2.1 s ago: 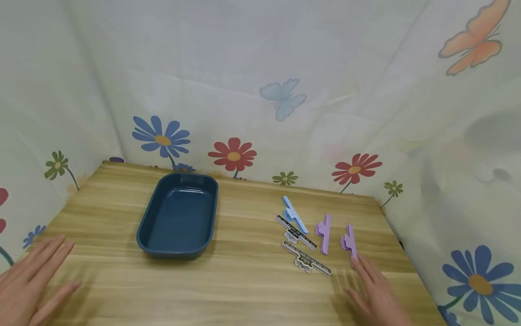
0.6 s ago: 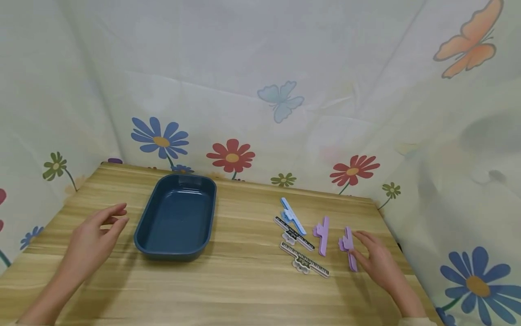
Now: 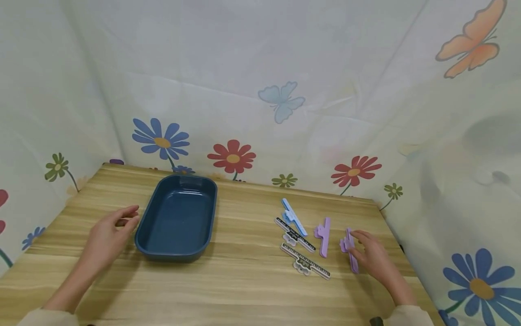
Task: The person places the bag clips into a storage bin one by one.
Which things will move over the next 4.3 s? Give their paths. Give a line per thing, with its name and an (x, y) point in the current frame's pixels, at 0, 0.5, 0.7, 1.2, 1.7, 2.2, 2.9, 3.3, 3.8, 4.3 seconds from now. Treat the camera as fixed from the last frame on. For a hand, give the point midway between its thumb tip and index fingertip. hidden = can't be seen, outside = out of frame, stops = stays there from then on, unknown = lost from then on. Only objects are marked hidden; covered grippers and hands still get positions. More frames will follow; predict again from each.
purple bag clip: (350, 247) (350, 247) (349, 247) (349, 247) (349, 247) (349, 246) (353, 239) (359, 228) (367, 212) (377, 196)
right hand: (342, 238) (339, 239) (338, 240) (337, 242) (337, 241) (338, 240) (344, 227) (349, 217) (357, 202) (367, 186)

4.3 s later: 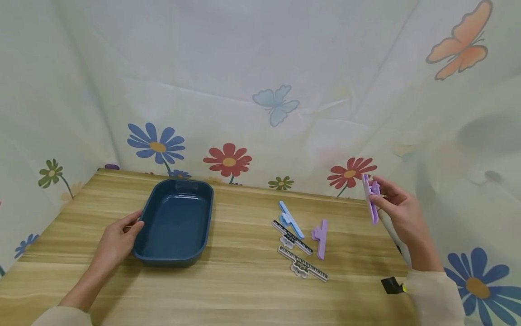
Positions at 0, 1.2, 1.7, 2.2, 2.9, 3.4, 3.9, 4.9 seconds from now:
purple bag clip: (371, 197) (354, 192) (333, 188) (316, 185) (287, 180) (266, 180) (243, 177) (204, 182)
right hand: (363, 187) (344, 183) (325, 179) (308, 175) (281, 170) (260, 170) (237, 166) (198, 170)

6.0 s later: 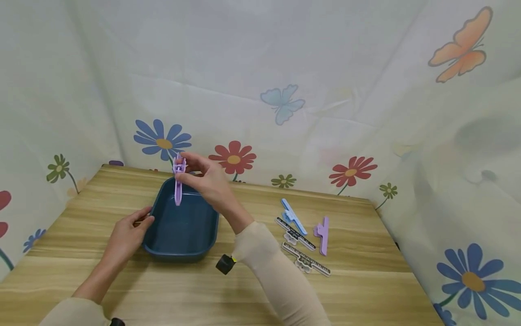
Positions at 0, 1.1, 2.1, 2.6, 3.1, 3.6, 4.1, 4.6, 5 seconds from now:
purple bag clip: (179, 177) (174, 186) (169, 212) (175, 226) stops
right hand: (175, 164) (170, 174) (165, 200) (164, 208) (164, 210) (163, 198) (162, 168) (165, 148) (169, 148)

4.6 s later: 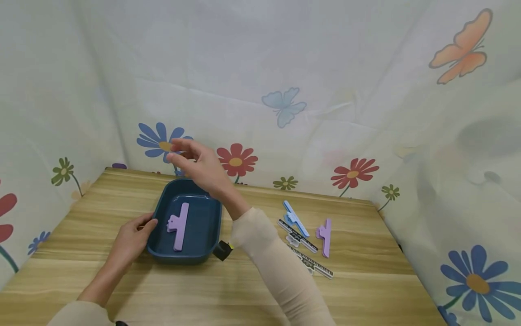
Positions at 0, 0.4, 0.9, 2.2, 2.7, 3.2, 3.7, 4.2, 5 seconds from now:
right hand: (168, 151) (172, 150) (199, 148) (270, 155) (291, 159) (309, 165) (331, 171) (347, 176) (350, 176)

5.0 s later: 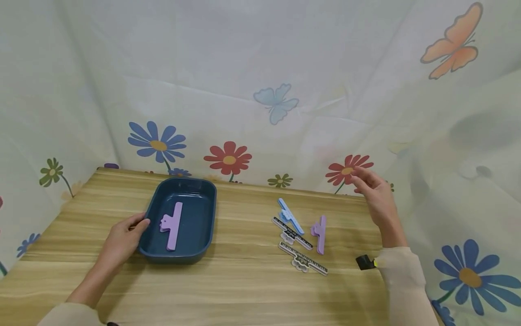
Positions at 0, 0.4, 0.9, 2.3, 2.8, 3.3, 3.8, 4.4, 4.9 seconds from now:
right hand: (344, 173) (337, 180) (329, 191) (309, 225) (309, 226) (309, 226) (309, 226) (309, 224) (316, 217)

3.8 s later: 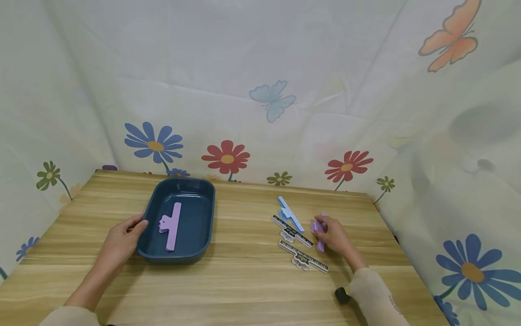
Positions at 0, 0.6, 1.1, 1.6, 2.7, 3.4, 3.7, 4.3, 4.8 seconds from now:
purple bag clip: (320, 232) (320, 231) (324, 227) (330, 214) (346, 178) (349, 175) (350, 175) (340, 175) (324, 172)
right hand: (309, 223) (309, 222) (316, 215) (322, 203) (338, 169) (340, 166) (342, 166) (332, 166) (317, 163)

